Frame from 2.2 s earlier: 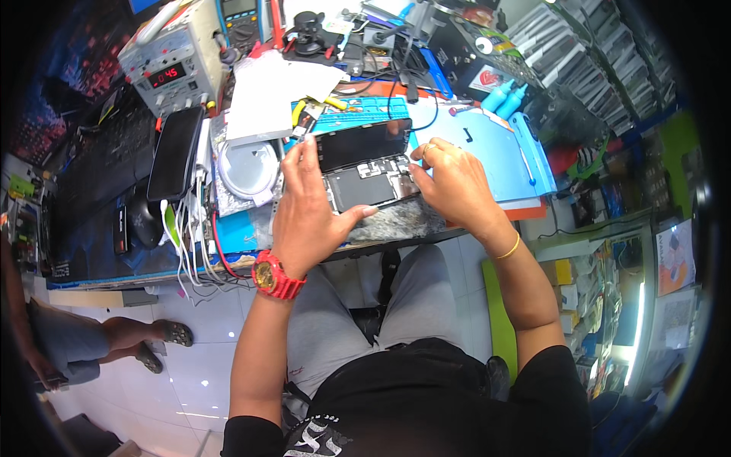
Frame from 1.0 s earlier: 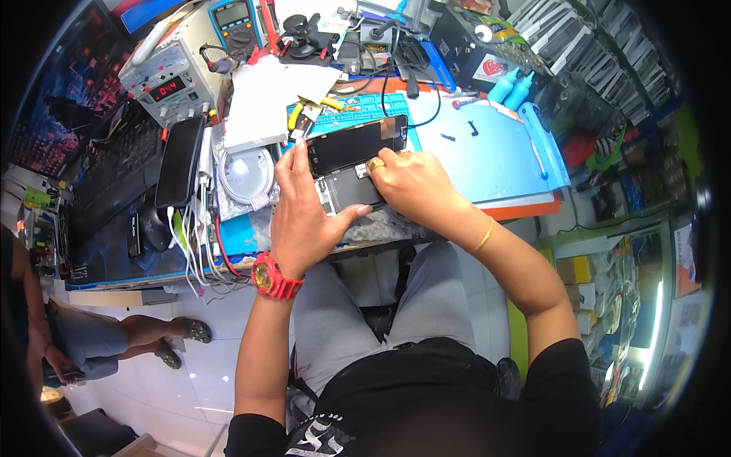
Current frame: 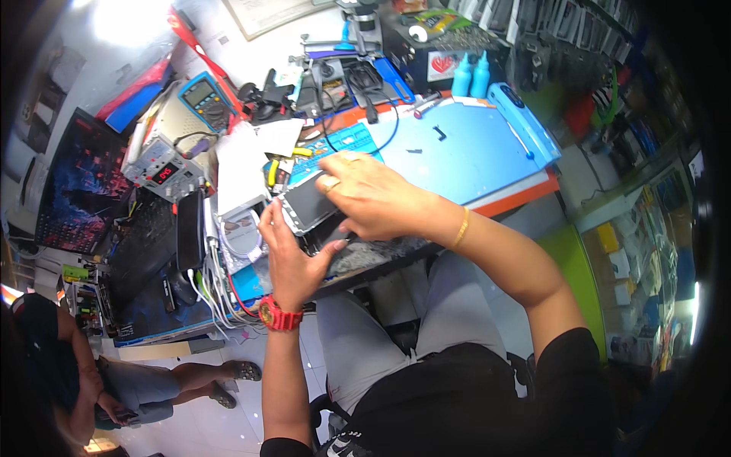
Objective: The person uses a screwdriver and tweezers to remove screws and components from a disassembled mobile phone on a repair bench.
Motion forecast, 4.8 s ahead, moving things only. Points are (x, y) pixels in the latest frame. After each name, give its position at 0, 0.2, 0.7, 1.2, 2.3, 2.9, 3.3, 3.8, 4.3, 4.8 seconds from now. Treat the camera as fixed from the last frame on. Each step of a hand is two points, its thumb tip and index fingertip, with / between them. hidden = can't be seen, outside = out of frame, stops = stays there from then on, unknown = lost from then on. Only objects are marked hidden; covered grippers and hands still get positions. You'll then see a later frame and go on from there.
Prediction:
phone screen assembly: (313, 201) (309, 204) (316, 184) (444, 188) (447, 177) (454, 180) stops
opened phone body: (326, 233) (323, 235) (341, 225) (347, 217) (359, 205) (338, 207) (297, 142) (326, 125) (333, 124) (326, 127)
left hand: (342, 243)/(274, 200) (341, 244)/(272, 199) (346, 246)/(263, 201) (348, 248)/(298, 199) (358, 239)/(325, 195) (335, 242)/(305, 196) (288, 173)/(268, 129) (320, 154)/(306, 111) (325, 153)/(307, 111) (303, 141)/(290, 118)
right hand: (347, 224)/(329, 184) (341, 222)/(317, 193) (335, 216)/(321, 172) (459, 215)/(440, 164) (468, 202)/(451, 149) (462, 316)/(457, 295) (446, 328)/(449, 303) stops

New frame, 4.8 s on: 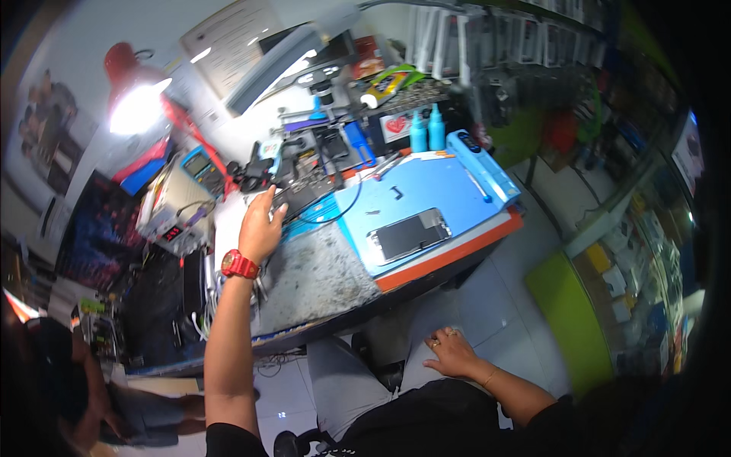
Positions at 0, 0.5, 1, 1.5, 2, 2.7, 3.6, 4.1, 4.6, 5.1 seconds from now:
left hand: (282, 209)/(271, 189) (351, 383)/(341, 391) (356, 393)/(340, 396) (354, 385)/(339, 389) (359, 378)/(345, 382) (355, 385)/(339, 387) (351, 383)/(336, 387) (352, 381)/(336, 388) (355, 378)/(339, 387) (358, 376)/(345, 384)
right hand: (425, 364)/(428, 342) (429, 361)/(431, 340) (430, 360)/(434, 341) (427, 351)/(432, 333) (431, 350)/(434, 334) (424, 351)/(427, 338) (424, 353)/(427, 341) (417, 271)/(397, 230) (422, 262)/(400, 218) (355, 182)/(359, 177)

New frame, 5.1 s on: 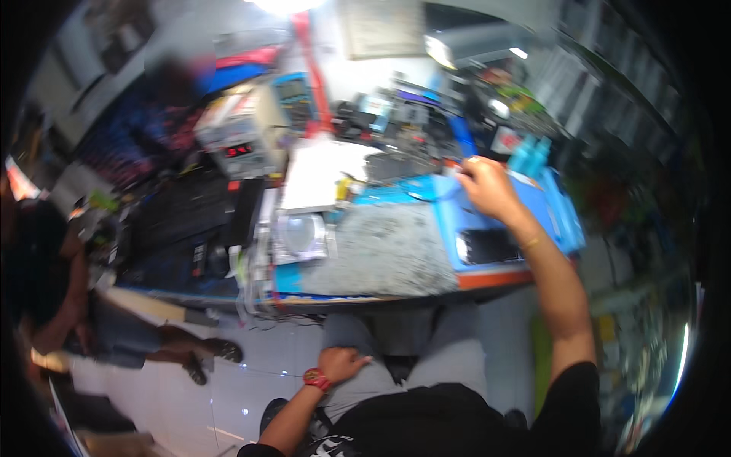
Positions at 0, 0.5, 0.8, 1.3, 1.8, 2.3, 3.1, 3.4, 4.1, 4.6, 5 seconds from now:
black battery charger: hidden hidden hidden hidden hidden (332, 139) (322, 152) stops
left hand: (373, 359)/(354, 363) (380, 353)/(363, 356) (379, 353)/(362, 356) (377, 357)/(359, 362) (379, 357)/(362, 359) (381, 354)/(365, 351) (368, 360)/(352, 357) stops
right hand: (464, 176)/(468, 173) (461, 150)/(463, 141) (456, 142)/(458, 134) (453, 137)/(461, 134) (496, 162)/(500, 165) (340, 156)/(348, 153) (465, 151)/(465, 151) (454, 156)/(453, 153) (411, 184)/(401, 145) (401, 185)/(402, 154) (475, 157)/(474, 155)

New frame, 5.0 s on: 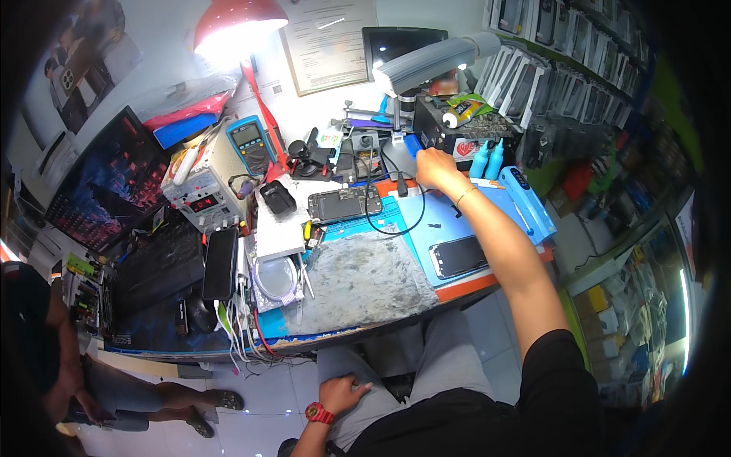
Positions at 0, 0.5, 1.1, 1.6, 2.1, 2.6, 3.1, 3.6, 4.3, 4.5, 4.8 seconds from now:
blue plastic tool: (415, 147) (415, 160) (342, 147) (346, 149) stops
right hand: (426, 171)/(425, 168) (446, 172)/(442, 163) (356, 162)/(353, 159) (368, 167)/(367, 164) (397, 171)/(396, 172) (388, 176)/(395, 168) (386, 169)/(391, 169) (398, 133)/(405, 128) (394, 116)/(402, 114) stops

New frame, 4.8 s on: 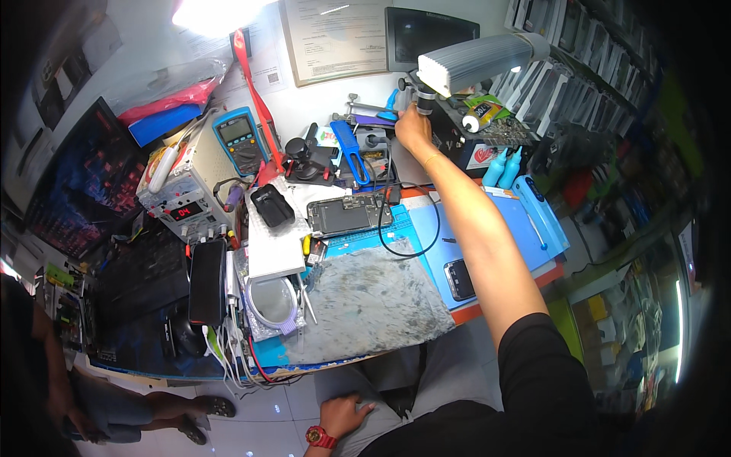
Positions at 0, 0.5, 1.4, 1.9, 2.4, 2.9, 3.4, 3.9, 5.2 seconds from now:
digital microscope with display: (425, 98) (428, 97) (391, 79) (395, 63) (404, 111) (406, 175) (381, 248) (373, 229) (366, 237)
left hand: (375, 407)/(358, 405) (375, 408)/(359, 406) (375, 407)/(359, 403) (374, 407)/(359, 401) (375, 406)/(359, 397) (374, 405)/(359, 396) (373, 406)/(358, 396) (373, 406)/(358, 396) (353, 343)/(336, 317)
right hand: (401, 114)/(406, 111) (402, 114)/(410, 114) (404, 114)/(403, 114) (415, 105)/(414, 105) (430, 147)/(439, 147) (440, 192)/(432, 178) (366, 253)/(374, 248) (341, 234)/(348, 239) (490, 291)/(476, 245)

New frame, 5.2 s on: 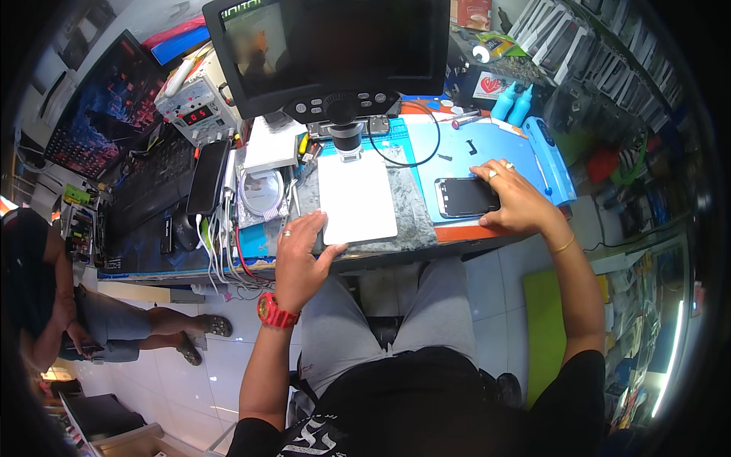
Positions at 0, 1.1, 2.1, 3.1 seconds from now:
phone screen assembly: (468, 197) (387, 199) (370, 200) (370, 200)
digital microscope with display: (345, 128) (345, 128) (345, 128) (329, 116)
left hand: (336, 247)/(322, 217) (341, 257)/(327, 241) (328, 216)/(307, 190) (278, 104)/(280, 104)
right hand: (484, 221)/(475, 171) (407, 224)/(390, 171) (334, 146)/(338, 123) (432, 303)/(442, 292)

